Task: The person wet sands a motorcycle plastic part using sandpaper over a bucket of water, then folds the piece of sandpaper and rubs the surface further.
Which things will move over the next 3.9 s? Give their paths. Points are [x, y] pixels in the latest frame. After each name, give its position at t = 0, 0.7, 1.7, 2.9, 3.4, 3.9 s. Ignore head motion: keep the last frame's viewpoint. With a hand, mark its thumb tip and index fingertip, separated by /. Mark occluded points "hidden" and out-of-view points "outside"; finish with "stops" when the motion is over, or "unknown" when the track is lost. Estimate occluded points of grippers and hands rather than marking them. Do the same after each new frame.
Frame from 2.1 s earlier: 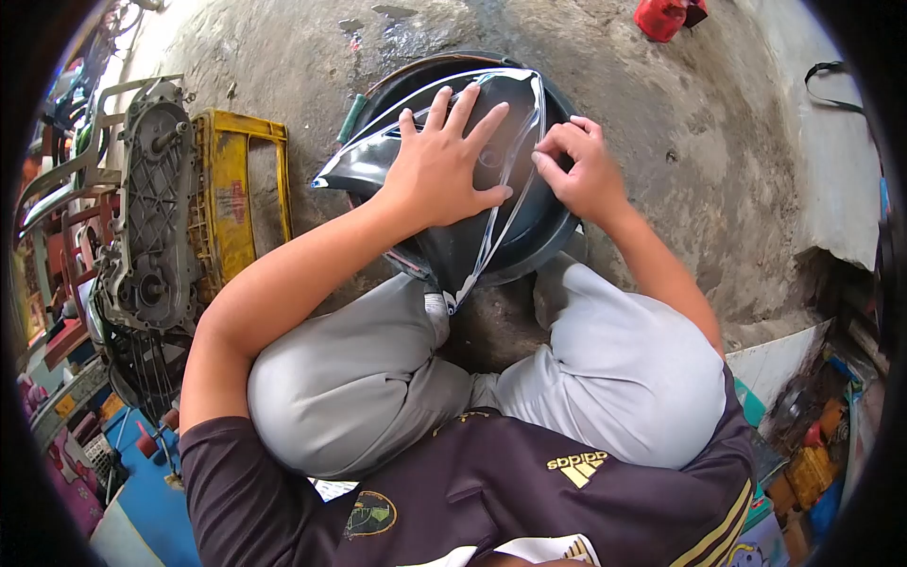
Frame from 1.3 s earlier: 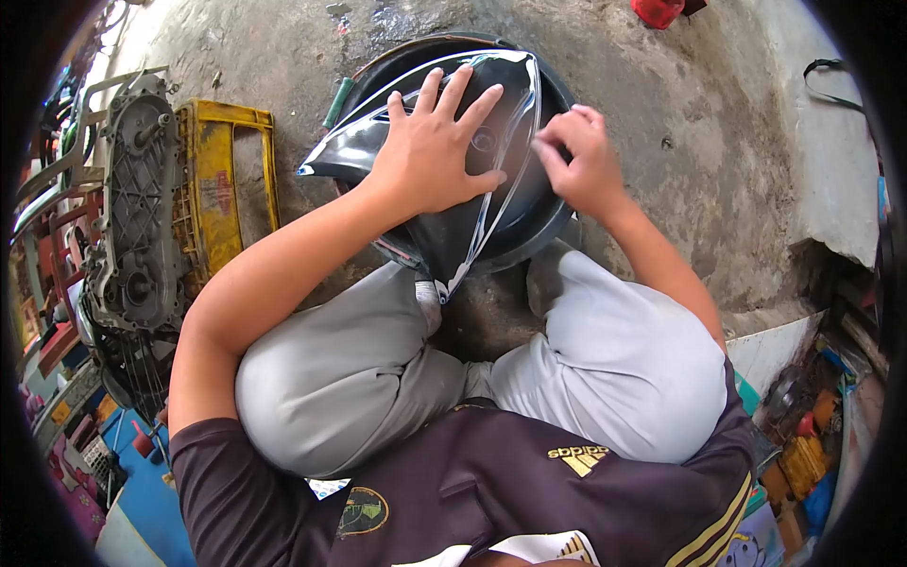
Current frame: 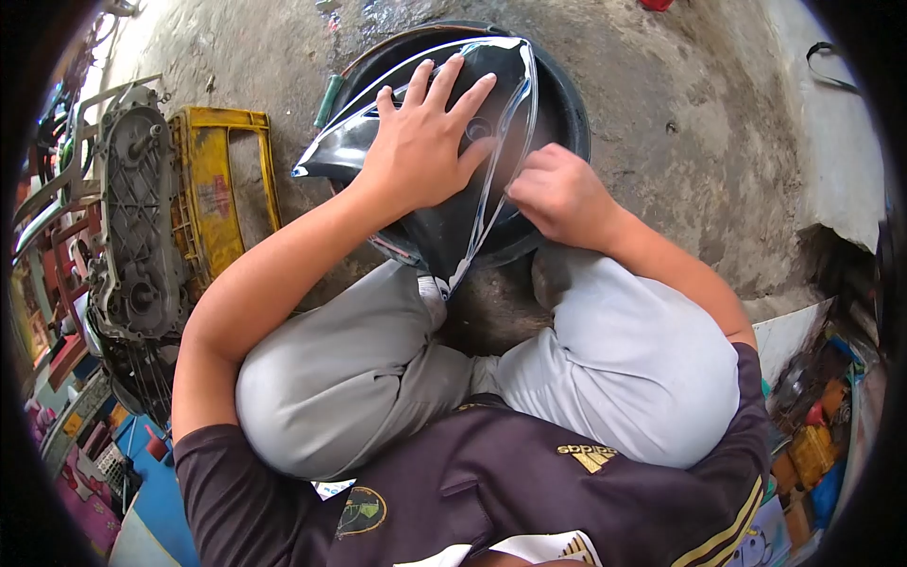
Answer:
small dark piece of sandpaper: [506, 191] hidden [527, 137] hidden hidden hidden
right hand: [518, 201]/[522, 198] [526, 190]/[524, 186] [528, 152]/[534, 144] [528, 103]/[535, 100] [538, 107]/[541, 103] [537, 129]/[543, 128]

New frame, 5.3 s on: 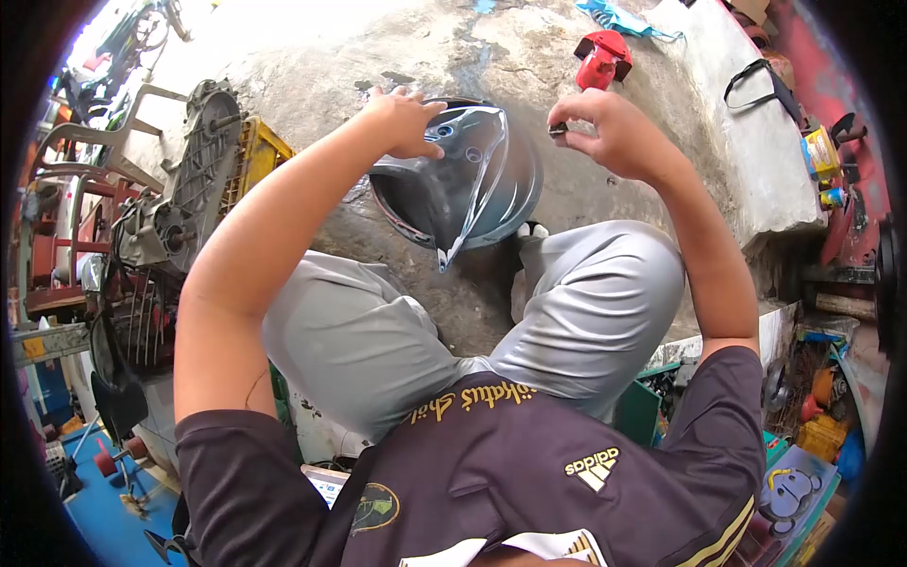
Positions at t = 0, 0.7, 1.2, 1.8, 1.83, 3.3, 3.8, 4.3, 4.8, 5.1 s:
black and chrome motorcycle plastic part: [448, 167] [448, 168] [447, 169] [447, 167] [448, 166] [399, 166] [399, 152] [398, 156] [399, 161] [398, 164]
small dark piece of sandpaper: [557, 129] [541, 128] [535, 143] [527, 141] [527, 140] [559, 101] [499, 153] hidden hidden hidden
left hand: [438, 158]/[441, 105] [455, 175]/[461, 137] [458, 189]/[469, 155] [467, 182]/[472, 157] [467, 182]/[471, 156] [421, 196]/[427, 148] [421, 169]/[420, 127] [420, 184]/[427, 129] [423, 194]/[432, 138] [422, 197]/[433, 138]
right hand: [566, 136]/[559, 123] [547, 135]/[547, 125] [540, 158]/[539, 145] [529, 152]/[530, 140] [531, 152]/[532, 140] [561, 117]/[565, 103] [487, 153]/[492, 155] [499, 167]/[493, 169] [499, 150]/[492, 154] [468, 129]/[464, 137]

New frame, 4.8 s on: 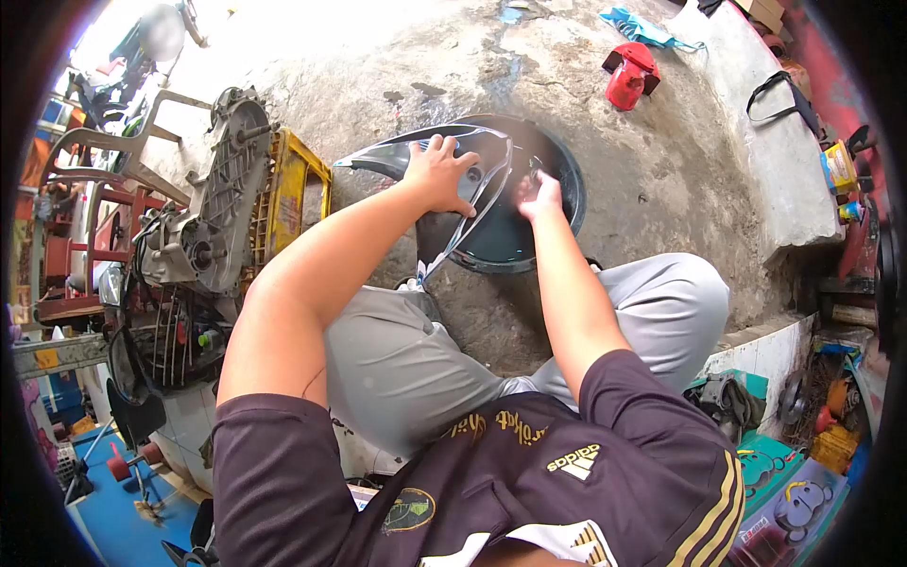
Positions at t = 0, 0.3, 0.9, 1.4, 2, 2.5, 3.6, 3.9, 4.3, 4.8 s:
small dark piece of sandpaper: hidden hidden [539, 178] [540, 174] [556, 141] hidden hidden hidden hidden hidden
right hand: [538, 169]/[531, 173] [512, 149]/[507, 157] [541, 169]/[533, 174] [546, 170]/[528, 168] [558, 131]/[539, 126] [546, 186]/[535, 187] [541, 184]/[532, 185] [538, 140]/[528, 147] [515, 134]/[516, 143] [539, 184]/[527, 182]

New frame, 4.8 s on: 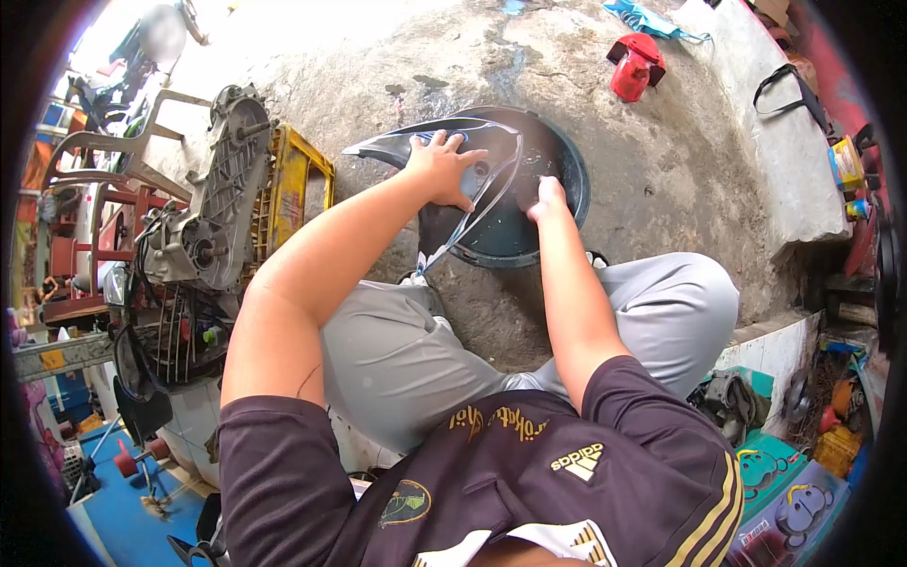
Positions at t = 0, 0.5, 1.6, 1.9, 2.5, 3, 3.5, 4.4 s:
black and chrome motorcycle plastic part: [449, 174] [447, 175] [452, 168] [450, 167] [453, 172] [451, 172] [451, 176] [441, 193]
small dark piece of sandpaper: hidden hidden [529, 127] hidden hidden hidden [547, 162] hidden
left hand: [466, 212]/[485, 153] [466, 212]/[484, 154] [469, 192]/[455, 130] [472, 191]/[454, 129] [476, 196]/[462, 134] [477, 197]/[462, 136] [472, 201]/[459, 139] [459, 220]/[461, 154]
right hand: [542, 176]/[529, 174] [509, 113]/[506, 118] [534, 119]/[526, 128] [513, 125]/[501, 133] [544, 181]/[538, 185] [502, 122]/[496, 127] [553, 154]/[545, 159] [500, 113]/[496, 119]

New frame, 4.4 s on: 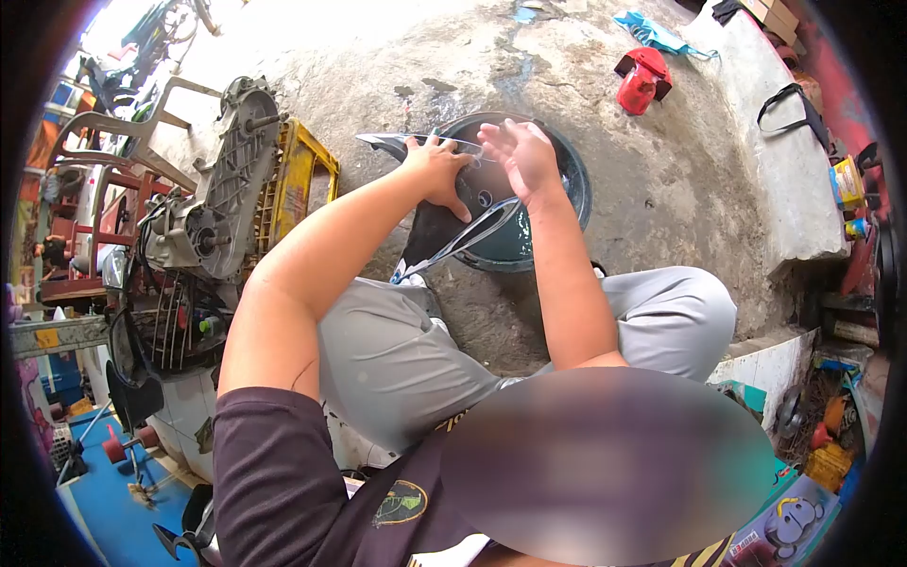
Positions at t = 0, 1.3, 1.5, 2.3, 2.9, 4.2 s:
small dark piece of sandpaper: hidden [545, 195] [546, 189] [475, 101] hidden [551, 158]
left hand: [462, 223]/[467, 158] [443, 223]/[463, 169] [438, 224]/[464, 170] [440, 225]/[466, 167] [444, 224]/[465, 164] [451, 217]/[465, 157]
right hand: [507, 119]/[503, 125] [551, 184]/[544, 188] [552, 186]/[541, 185] [471, 89]/[468, 94] [547, 181]/[539, 184] [557, 149]/[552, 154]

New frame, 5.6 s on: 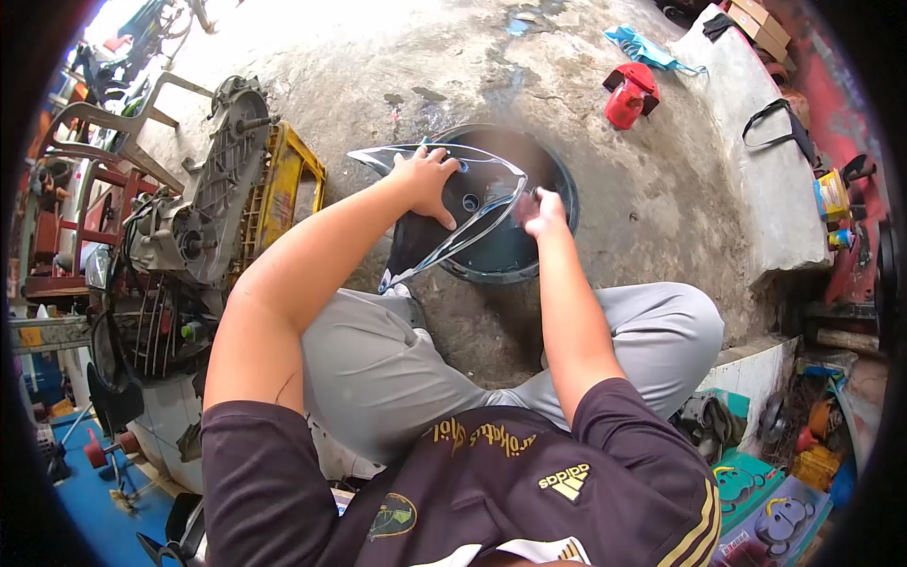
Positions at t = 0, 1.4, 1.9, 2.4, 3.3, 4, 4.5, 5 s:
black and chrome motorcycle plastic part: [435, 203] [433, 209] [434, 211] [426, 210] [430, 211] [484, 172] [484, 187] [488, 184]
small dark piece of sandpaper: [536, 196] [558, 168] [536, 143] [587, 132] [568, 162] [589, 137] [604, 152] [615, 150]
left hand: [448, 229]/[456, 167] [438, 235]/[452, 169] [446, 233]/[448, 170] [464, 234]/[450, 173] [455, 215]/[441, 178] [499, 171]/[478, 132] [515, 182]/[498, 149] [507, 180]/[502, 132]
right hand: [539, 186]/[527, 189] [560, 159]/[546, 163] [533, 142]/[543, 146] [581, 141]/[588, 137] [566, 169]/[571, 167] [584, 146]/[590, 146] [602, 159]/[605, 157] [613, 161]/[615, 152]

